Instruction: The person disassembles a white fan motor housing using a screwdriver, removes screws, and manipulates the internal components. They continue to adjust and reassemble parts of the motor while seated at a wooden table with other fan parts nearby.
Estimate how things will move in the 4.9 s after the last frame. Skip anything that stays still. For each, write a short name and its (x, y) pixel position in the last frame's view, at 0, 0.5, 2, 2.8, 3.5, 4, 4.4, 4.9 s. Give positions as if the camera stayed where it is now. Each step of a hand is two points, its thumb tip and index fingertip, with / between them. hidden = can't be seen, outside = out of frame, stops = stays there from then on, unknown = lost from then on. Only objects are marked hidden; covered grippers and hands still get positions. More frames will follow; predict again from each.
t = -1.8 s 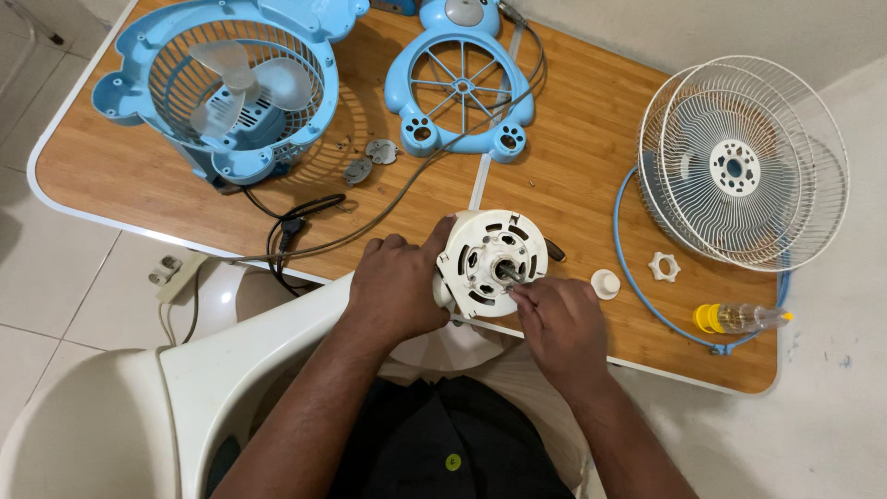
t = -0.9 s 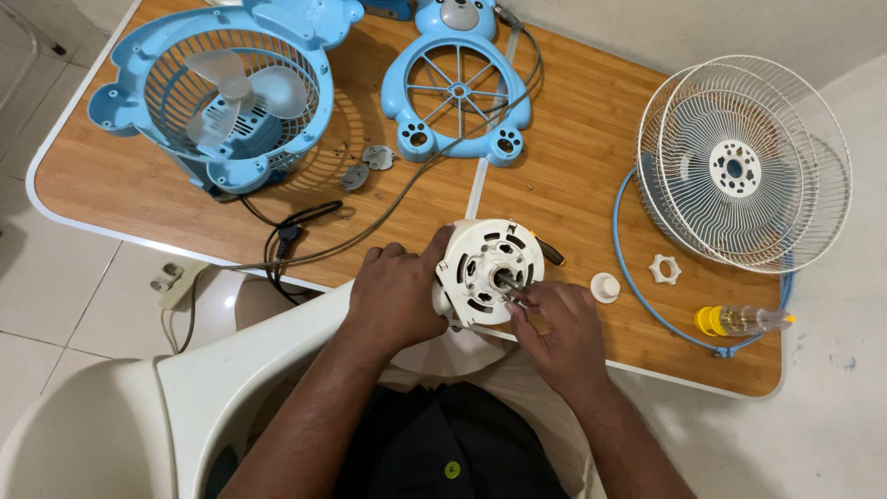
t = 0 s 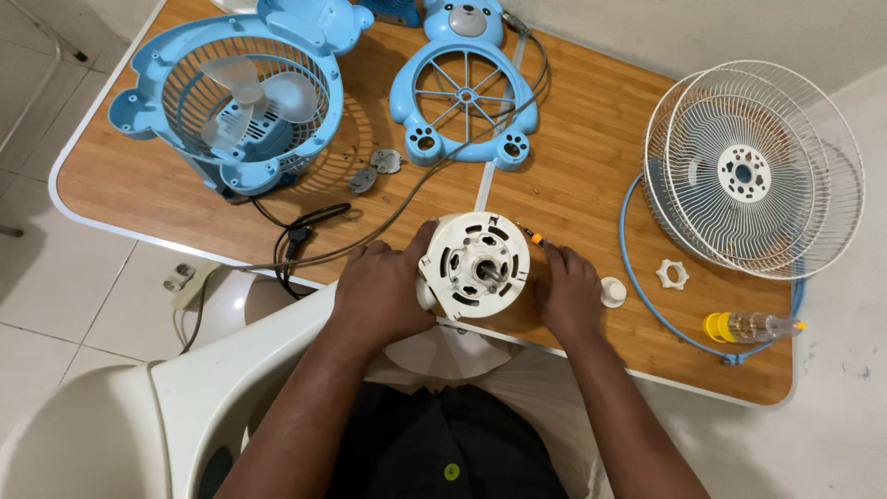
white fan motor housing with stand: (475, 265) (454, 262) stops
orange and black screwdriver: (539, 241) (566, 245) (507, 283) (503, 277) (497, 281) (499, 278) (501, 276) (493, 285)
left hand: (429, 321)/(429, 220) (414, 321)/(410, 226) stops
right hand: (539, 283)/(548, 244) (582, 259)/(574, 243) (516, 317)/(505, 289) (500, 292)/(523, 267) (495, 292)/(506, 274) (499, 290)/(535, 276) (497, 285)/(531, 269) (493, 306)/(503, 284)

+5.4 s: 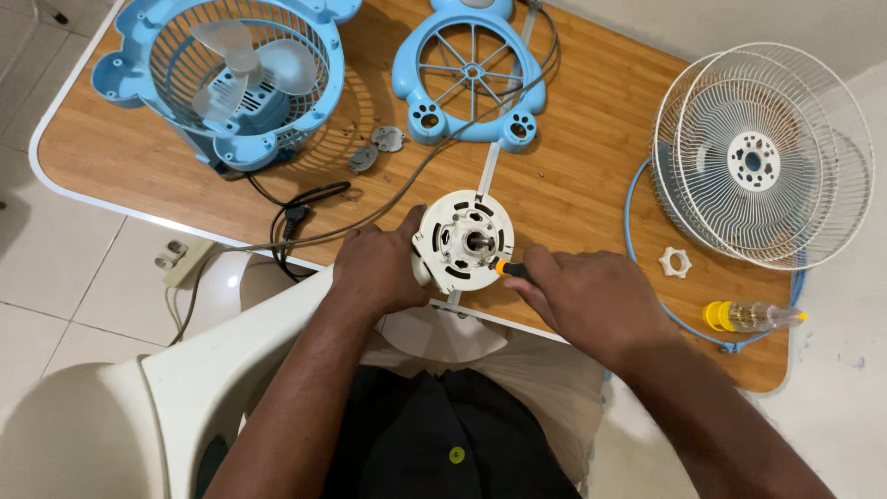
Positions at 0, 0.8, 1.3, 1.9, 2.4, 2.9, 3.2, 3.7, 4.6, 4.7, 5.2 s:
left hand: (424, 301)/(417, 205) (426, 299)/(417, 203) (421, 297)/(417, 201) (426, 297)/(416, 201) (430, 296)/(420, 199) (428, 299)/(424, 203) (425, 298)/(422, 200) (431, 294)/(423, 201) (422, 287)/(424, 197) (418, 289)/(421, 196) (422, 282)/(421, 189)
right hand: (510, 287)/(543, 271) (550, 297)/(527, 271) (517, 292)/(542, 286) (517, 269)/(542, 289) (530, 292)/(526, 277) (544, 300)/(530, 275) (511, 276)/(530, 292) (546, 296)/(539, 276) (499, 276)/(523, 269) (519, 287)/(533, 274) (502, 283)/(520, 276)

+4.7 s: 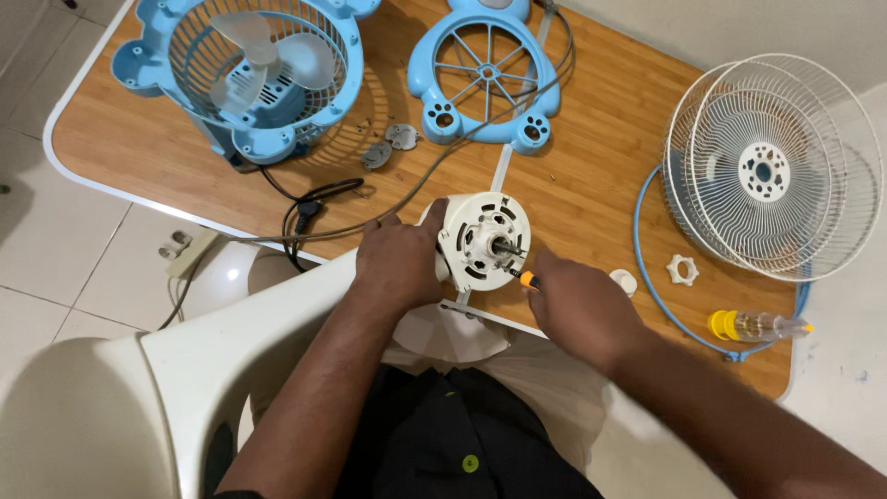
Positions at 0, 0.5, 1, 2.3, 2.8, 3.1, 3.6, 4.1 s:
right hand: (532, 295)/(546, 283) (515, 290)/(532, 284) (511, 286)/(533, 301) (517, 299)/(530, 287) (512, 297)/(530, 284) (520, 293)/(536, 293) (529, 306)/(534, 286) (524, 326)/(532, 295)

